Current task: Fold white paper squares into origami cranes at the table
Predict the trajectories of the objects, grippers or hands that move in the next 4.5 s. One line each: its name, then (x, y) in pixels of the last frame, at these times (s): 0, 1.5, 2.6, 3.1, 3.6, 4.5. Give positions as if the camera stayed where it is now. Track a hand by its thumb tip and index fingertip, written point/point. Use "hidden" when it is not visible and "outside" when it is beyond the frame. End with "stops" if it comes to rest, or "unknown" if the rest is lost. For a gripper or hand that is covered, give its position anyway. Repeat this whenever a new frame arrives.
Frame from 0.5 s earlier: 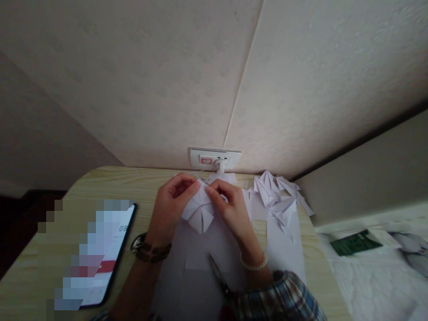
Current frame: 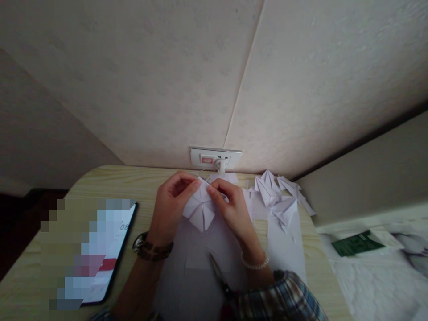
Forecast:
folded white origami paper: (200, 205) (205, 197) (209, 172) (206, 175) (208, 183) (200, 194)
left hand: (204, 181)/(198, 185) (198, 178)/(199, 178) (210, 183)/(208, 180) (207, 179)/(204, 175) (209, 182)/(206, 176) (193, 173)/(196, 179)
right hand: (207, 187)/(212, 200) (220, 185)/(211, 177) (211, 183)/(212, 182) (215, 181)/(216, 185) (219, 180)/(220, 179) (214, 186)/(202, 177)

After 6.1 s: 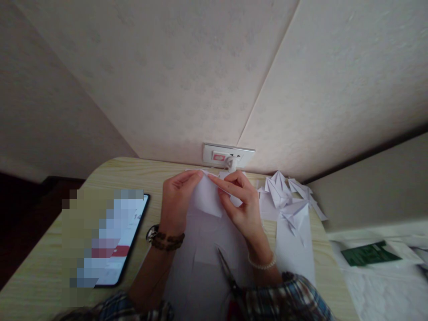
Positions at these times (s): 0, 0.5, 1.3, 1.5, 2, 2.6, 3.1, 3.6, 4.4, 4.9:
folded white origami paper: (208, 193) (205, 194) (207, 191) (208, 189) (212, 188) (209, 190) (211, 190) (210, 198) (207, 186) (207, 185)
left hand: (204, 172)/(207, 175) (204, 172)/(207, 177) (204, 172)/(207, 175) (206, 173)/(210, 175) (216, 178)/(213, 174) (212, 177)/(211, 176) (220, 182)/(214, 178) (211, 176)/(209, 182) stops
right hand: (221, 190)/(207, 175) (221, 194)/(204, 177) (217, 186)/(217, 185) (214, 188)/(219, 186) (214, 188)/(221, 186) (214, 188)/(221, 193) (214, 186)/(223, 195) (213, 188)/(221, 198) stops

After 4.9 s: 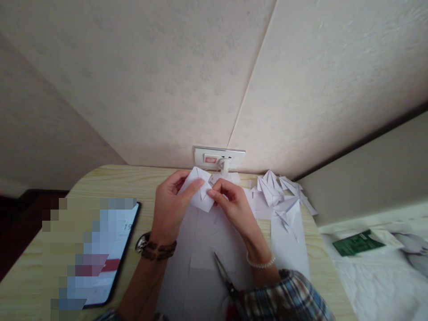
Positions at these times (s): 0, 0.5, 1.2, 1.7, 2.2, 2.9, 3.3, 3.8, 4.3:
folded white origami paper: (199, 188) (211, 184) (216, 184) (218, 185) (221, 183) (226, 182) (222, 184) (222, 184) (218, 186)
left hand: (205, 179)/(201, 177) (215, 188)/(211, 181) (208, 184)/(201, 184) (210, 184)/(211, 184) (212, 189)/(216, 189) (219, 186)/(219, 188) (220, 188)/(208, 182) (224, 189)/(212, 188) (224, 193)/(212, 188)
right hand: (205, 190)/(213, 200) (215, 182)/(219, 178) (217, 182)/(221, 187) (218, 181)/(221, 186) (220, 182)/(221, 186) (223, 178)/(229, 189) (219, 181)/(226, 191) (219, 181)/(226, 190) (215, 183)/(221, 192)

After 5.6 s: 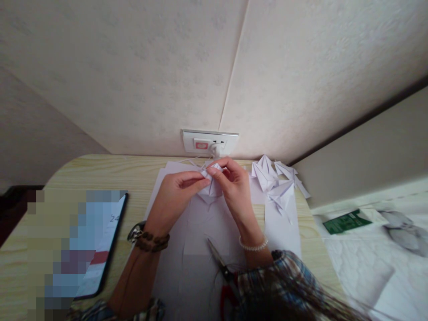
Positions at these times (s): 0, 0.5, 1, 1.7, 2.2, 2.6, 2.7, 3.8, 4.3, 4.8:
folded white origami paper: (210, 185) (210, 187) (208, 188) (208, 187) (207, 189) (207, 189) (207, 189) (209, 194) (210, 190) (211, 188)
left hand: (213, 181)/(212, 185) (215, 183)/(210, 185) (213, 175)/(211, 181) (210, 173)/(205, 181) (210, 177)/(204, 181) (206, 174)/(204, 177) (206, 174)/(205, 176) (211, 175)/(209, 181) (217, 179)/(210, 178) (221, 183)/(213, 179)

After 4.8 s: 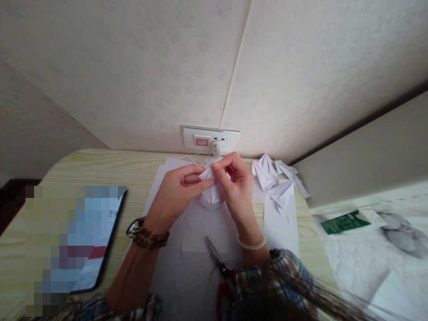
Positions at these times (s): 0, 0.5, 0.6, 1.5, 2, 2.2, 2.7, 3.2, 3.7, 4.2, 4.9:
folded white origami paper: (211, 185) (207, 185) (207, 185) (208, 186) (206, 187) (206, 187) (205, 188) (207, 184) (208, 181) (196, 165) (200, 162)
left hand: (221, 181)/(213, 176) (216, 179)/(210, 173) (217, 179)/(211, 173) (210, 173)/(211, 177) (210, 174)/(209, 179) (211, 176)/(209, 179) (210, 174)/(209, 178) (218, 179)/(212, 173) (220, 185)/(214, 174) (204, 167)/(201, 163) (207, 169)/(204, 165)

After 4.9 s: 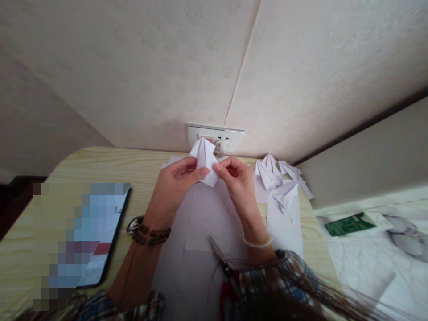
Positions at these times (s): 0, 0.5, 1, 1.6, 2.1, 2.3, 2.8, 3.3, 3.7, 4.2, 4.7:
left hand: (212, 168)/(208, 164) (209, 167)/(203, 168) (205, 166)/(199, 169) (213, 170)/(206, 161) (211, 168)/(206, 159) (206, 167)/(202, 158) (204, 165)/(200, 157) (205, 167)/(200, 157) (206, 167)/(199, 160) (208, 168)/(201, 160) (211, 168)/(203, 160)
right hand: (213, 163)/(217, 172) (208, 165)/(213, 174) (206, 168)/(211, 173) (209, 166)/(215, 174) (209, 167)/(212, 169) (209, 166)/(211, 167) (209, 168)/(209, 169) (211, 167)/(208, 170) (208, 167)/(208, 173) (213, 165)/(212, 179) (212, 165)/(215, 174)

